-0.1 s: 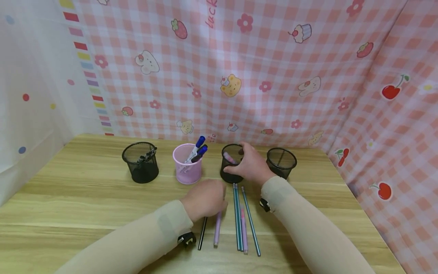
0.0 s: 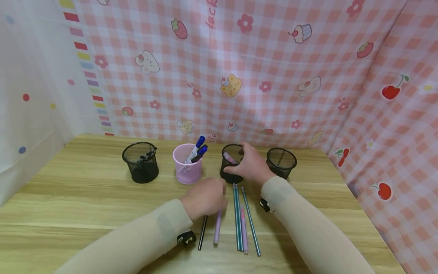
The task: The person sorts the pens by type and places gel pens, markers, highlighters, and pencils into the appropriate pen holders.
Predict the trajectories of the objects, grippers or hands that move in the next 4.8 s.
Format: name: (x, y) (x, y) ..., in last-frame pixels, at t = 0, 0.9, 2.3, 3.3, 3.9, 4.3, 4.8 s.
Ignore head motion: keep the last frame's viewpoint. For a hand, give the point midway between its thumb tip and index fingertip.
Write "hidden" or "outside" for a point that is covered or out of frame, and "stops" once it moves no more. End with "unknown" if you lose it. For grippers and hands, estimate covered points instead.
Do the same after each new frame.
pink-purple highlighter: (219, 222) (218, 200) (226, 160) (223, 151) (228, 156) stops
left hand: (222, 197) (224, 174) (217, 144) (212, 137) (216, 143) (220, 147) (223, 151)

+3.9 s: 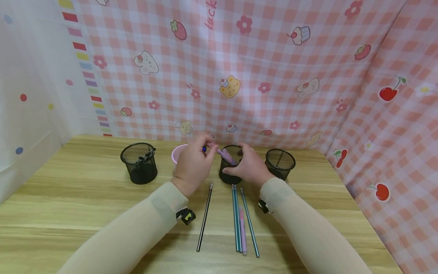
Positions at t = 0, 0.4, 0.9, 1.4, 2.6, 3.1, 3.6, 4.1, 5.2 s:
left hand: (215, 144) (219, 147) (222, 152) (225, 154) (225, 156) (225, 158) (235, 181) (243, 212) (244, 216)

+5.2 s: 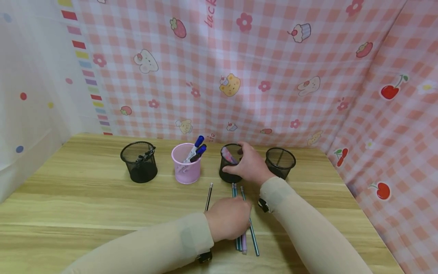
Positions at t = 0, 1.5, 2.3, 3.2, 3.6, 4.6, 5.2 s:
pink-purple highlighter: (244, 237) (236, 238) (229, 205) (221, 172) (221, 162) (217, 147) (219, 151)
teal pencil: (233, 193) (226, 237) (226, 217) stops
teal pencil: (236, 193) (228, 238) (228, 222) stops
left hand: (244, 215) (238, 215) (234, 183) (222, 152) (218, 146) (209, 136) (212, 139)

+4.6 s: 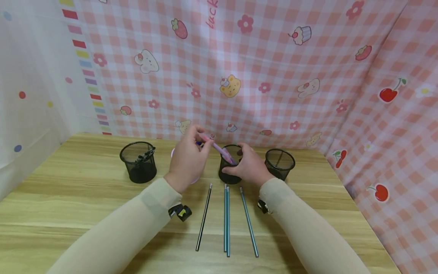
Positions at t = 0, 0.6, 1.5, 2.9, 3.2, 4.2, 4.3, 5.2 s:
pink-purple highlighter: (217, 148) (219, 151) (227, 156) stops
left hand: (209, 136) (212, 140) (217, 147) (227, 155) (228, 156) (226, 154) (226, 155) (223, 168)

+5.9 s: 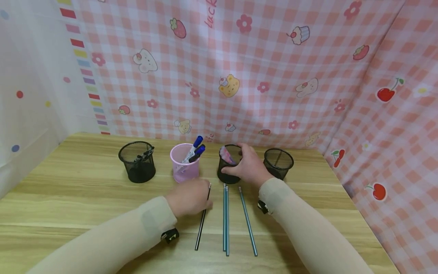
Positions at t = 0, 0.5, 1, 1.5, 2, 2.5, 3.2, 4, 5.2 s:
black pencil: (203, 217) (202, 216) (202, 216) (202, 216) (202, 216) (201, 216) (196, 210) (215, 168) (250, 146)
left hand: (209, 198) (208, 201) (207, 203) (208, 202) (207, 203) (206, 204) (206, 195) (216, 161) (246, 141)
right hand: (228, 155) (234, 156) (263, 154) (268, 158) stops

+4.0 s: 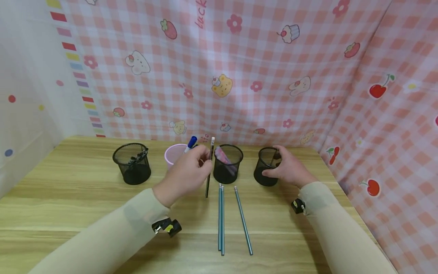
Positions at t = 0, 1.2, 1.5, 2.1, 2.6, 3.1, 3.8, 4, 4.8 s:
black pencil: (209, 167) (244, 146) (253, 150) (262, 157) (269, 163) stops
left hand: (210, 161) (239, 141) (247, 144) (253, 150) (256, 151) (254, 153) (221, 193) (217, 197) (212, 200)

